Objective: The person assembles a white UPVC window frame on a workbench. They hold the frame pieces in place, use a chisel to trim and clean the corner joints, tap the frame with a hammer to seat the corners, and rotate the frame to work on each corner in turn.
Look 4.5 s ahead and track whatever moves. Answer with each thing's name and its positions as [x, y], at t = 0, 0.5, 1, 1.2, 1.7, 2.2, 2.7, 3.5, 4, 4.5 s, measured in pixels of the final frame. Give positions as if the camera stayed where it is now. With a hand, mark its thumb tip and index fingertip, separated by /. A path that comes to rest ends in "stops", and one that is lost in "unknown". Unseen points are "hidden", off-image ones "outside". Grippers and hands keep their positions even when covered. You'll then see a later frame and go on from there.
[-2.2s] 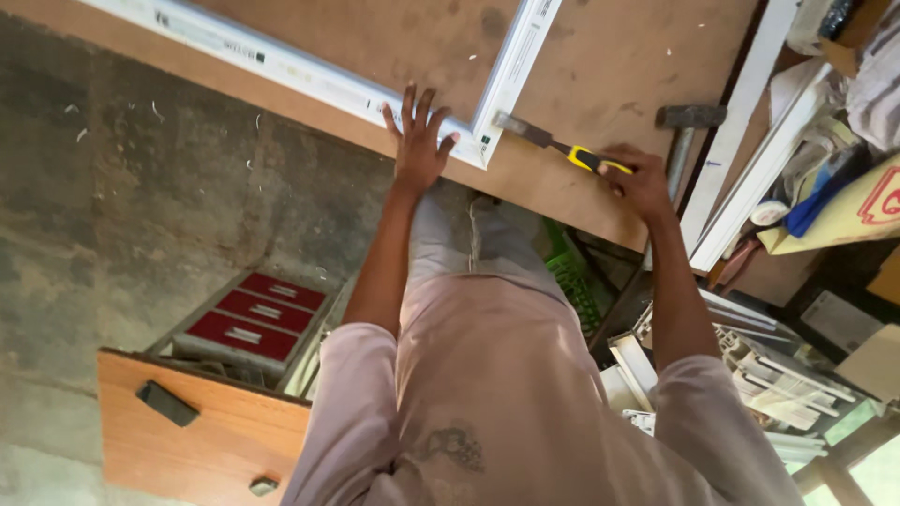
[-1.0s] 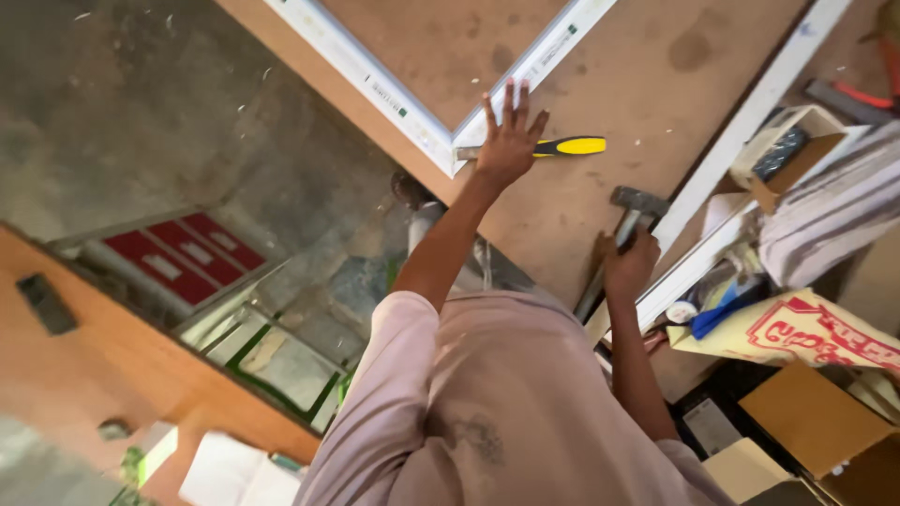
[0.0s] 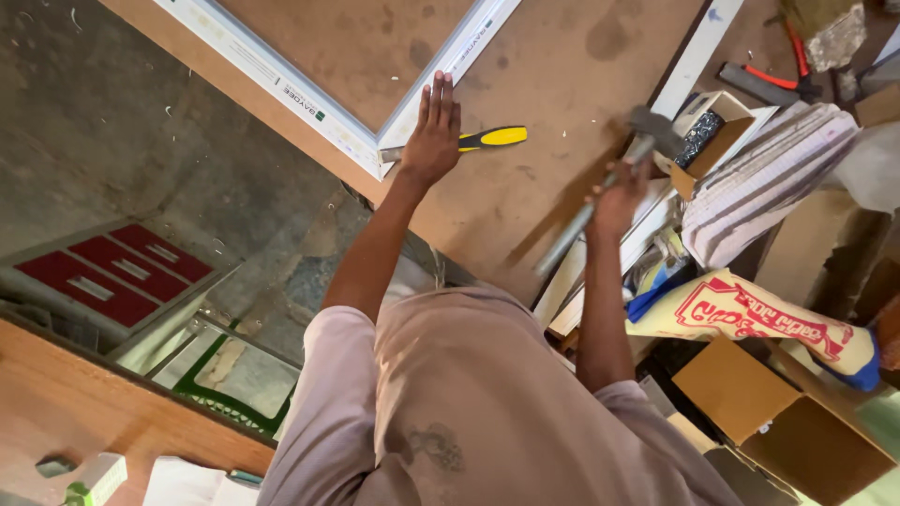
wide chisel with black and yellow handle: [458, 143] [458, 150] [450, 157] [451, 157] [445, 166] [445, 167] [441, 169] [441, 182] [434, 166] [435, 166]
metal-handled hammer: [619, 176] [562, 217] [591, 220] [571, 206] [533, 250] [594, 253] [504, 275] [519, 275] [511, 273] [538, 260]
left hand: [460, 125]/[456, 93] [458, 130]/[452, 98] [452, 137]/[448, 107] [451, 139]/[449, 104] [445, 148]/[442, 120] [446, 149]/[443, 118] [442, 151]/[439, 119] [433, 166]/[438, 127] [427, 145]/[423, 108] [432, 147]/[429, 109]
right hand: [619, 154]/[637, 131] [564, 200]/[572, 176] [599, 204]/[611, 181] [592, 184]/[601, 168] [535, 234]/[539, 209] [605, 233]/[618, 208] [508, 251]/[510, 228] [533, 245]/[537, 218] [528, 243]/[530, 217] [567, 209]/[555, 202]

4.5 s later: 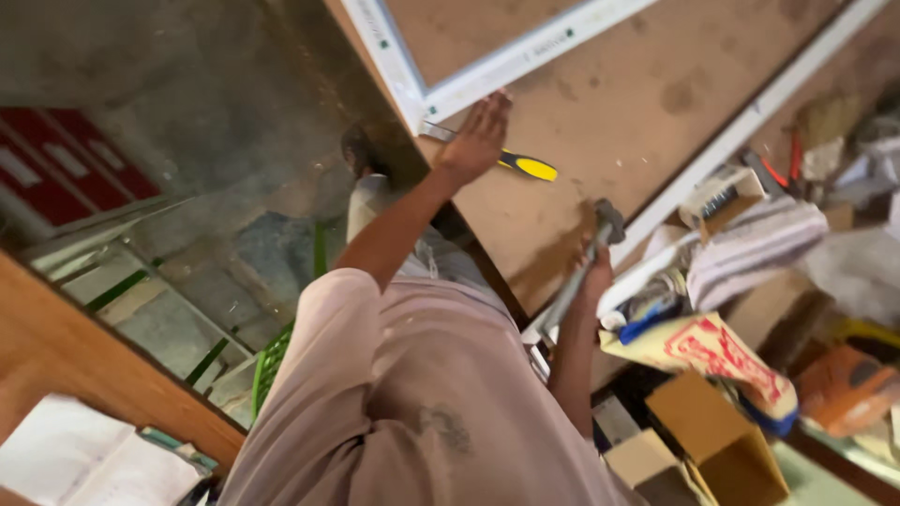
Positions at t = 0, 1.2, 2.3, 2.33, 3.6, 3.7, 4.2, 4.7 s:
wide chisel with black and yellow handle: [492, 153] [408, 175] [372, 143] [378, 151] [369, 184] [370, 184] [371, 177] [378, 184]
metal-handled hammer: [584, 264] [472, 254] [182, 159] [186, 158] [218, 90] [220, 91] [230, 96] [230, 88]
left hand: [495, 135]/[508, 98] [399, 191]/[413, 179] [358, 135]/[372, 155] [361, 143]/[375, 165] [355, 175]/[360, 195] [354, 176]/[362, 192] [357, 164]/[363, 190] [364, 170]/[369, 195]
right hand: [601, 229]/[587, 221] [485, 237]/[492, 227] [206, 176]/[223, 177] [210, 176]/[224, 173] [221, 117]/[224, 115] [216, 119]/[220, 120] [219, 120]/[226, 115] [224, 127]/[235, 119]

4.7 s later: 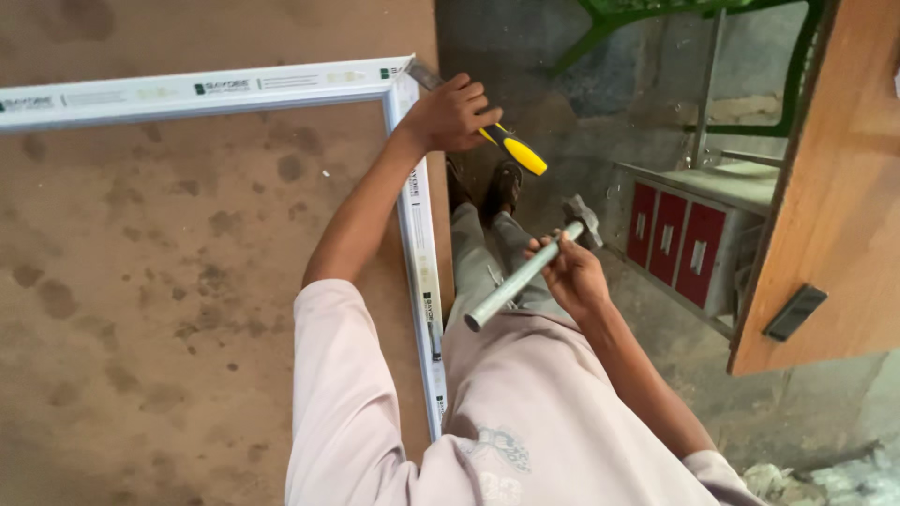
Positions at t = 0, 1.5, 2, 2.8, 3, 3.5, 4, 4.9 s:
wide chisel with black and yellow handle: [480, 119] [459, 130] [458, 130] [449, 117] [448, 118] [452, 103] [453, 101] outside
metal-handled hammer: [541, 257] [526, 280] [543, 258] [551, 276] [528, 242] [548, 264] [573, 228] [559, 245]
left hand: [484, 140]/[496, 114] [472, 154]/[466, 132] [467, 154]/[458, 133] [466, 137]/[455, 117] [464, 139]/[456, 117] [470, 130]/[460, 104] [469, 127]/[457, 103] outside
right hand: [566, 237]/[554, 237] [541, 260]/[532, 256] [568, 246]/[556, 248] [574, 248]/[558, 253] [554, 220]/[545, 222] [562, 235]/[550, 235] [597, 220]/[584, 221] [547, 215]/[550, 222]

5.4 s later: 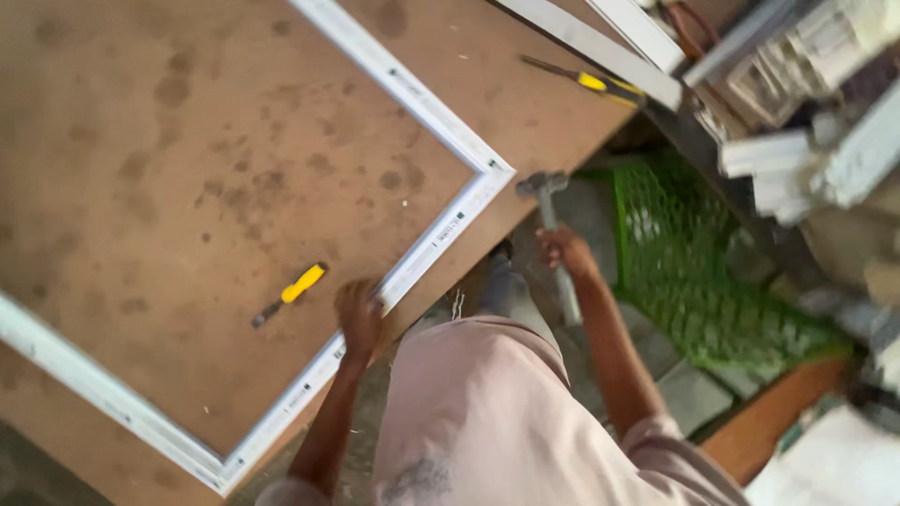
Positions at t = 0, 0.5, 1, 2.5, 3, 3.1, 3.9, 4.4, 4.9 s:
white UPVC window frame: [443, 232] [443, 232] [443, 232] [171, 259] [219, 273] [221, 271] [247, 267] [399, 302] [312, 214]
metal-handled hammer: [551, 232] [570, 144] [512, 110] [498, 114] stops
narrow chisel with yellow handle: [291, 292] [291, 292] [299, 261] [473, 21] stops
left hand: [379, 298]/[374, 279] [304, 312]/[311, 314] [304, 240]/[306, 246] [463, 370]/[428, 362] outside outside [268, 402]/[230, 436] [326, 358]/[277, 371] [376, 315]/[339, 322]
right hand: [543, 226]/[534, 223] [534, 142]/[534, 151] [457, 107]/[457, 90] [232, 140]/[241, 159] [369, 304]/[360, 292] [366, 347]/[358, 337] [292, 400]/[297, 403] [367, 212]/[365, 196] [458, 30]/[478, 2]

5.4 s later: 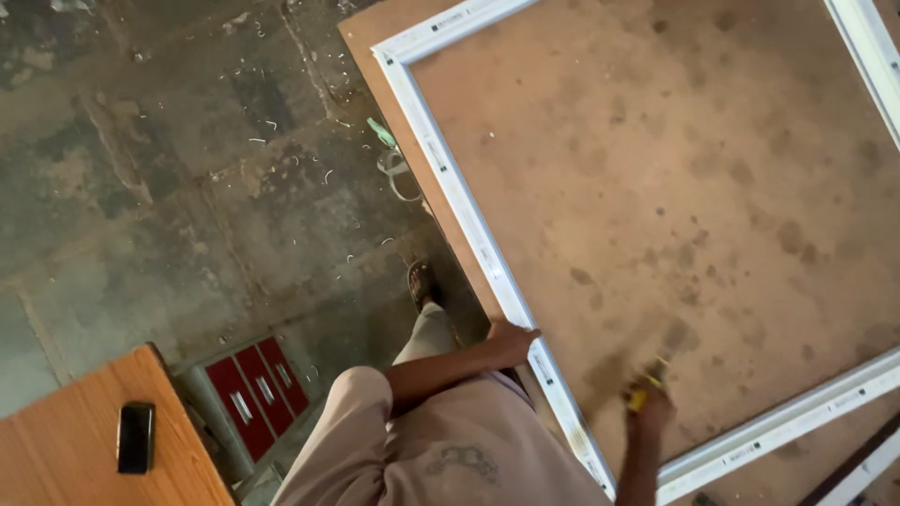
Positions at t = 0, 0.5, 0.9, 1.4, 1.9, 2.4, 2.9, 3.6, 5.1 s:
narrow chisel with yellow handle: [647, 384] [492, 200] [484, 119] [475, 104] [471, 108] [466, 105] [466, 105] [466, 123] [465, 112]
left hand: [523, 351]/[540, 331] [444, 171]/[457, 177] [427, 77]/[427, 77] [490, 21]/[477, 19] [499, 24]/[489, 30] [495, 20]/[486, 28] [497, 22]/[486, 30] [494, 30]/[496, 32] [495, 34]/[493, 34]
right hand: [646, 369]/[641, 363] [504, 221]/[502, 207] [503, 140]/[504, 121] [494, 111]/[493, 95] [492, 114]/[492, 100] [488, 111]/[489, 97] [488, 111]/[489, 98] [499, 126]/[499, 115] [493, 114]/[493, 99]

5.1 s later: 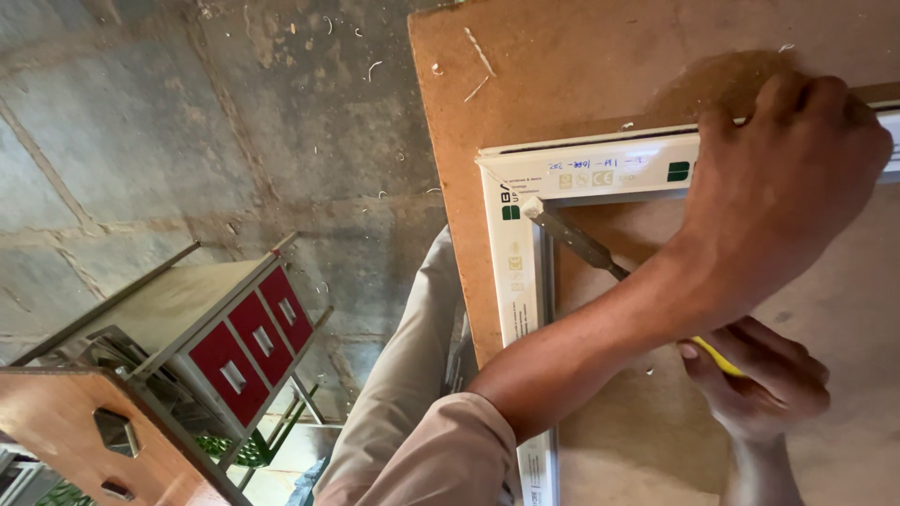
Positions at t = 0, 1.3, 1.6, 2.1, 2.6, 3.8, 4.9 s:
narrow chisel with yellow handle: [633, 285] [599, 261] [637, 276] [634, 286] [634, 285] [618, 281] [743, 344]
left hand: [845, 158]/[837, 146] [841, 163]/[841, 148] [842, 161]/[838, 151] [844, 158]/[837, 150] [843, 158]/[839, 146] [838, 177]/[840, 146] [811, 196]/[835, 126]
right hand: [688, 334]/[709, 313] [666, 315]/[685, 307] [686, 323]/[709, 315] [694, 333]/[714, 313] [690, 334]/[710, 316] [673, 331]/[708, 337] [713, 328]/[742, 305]

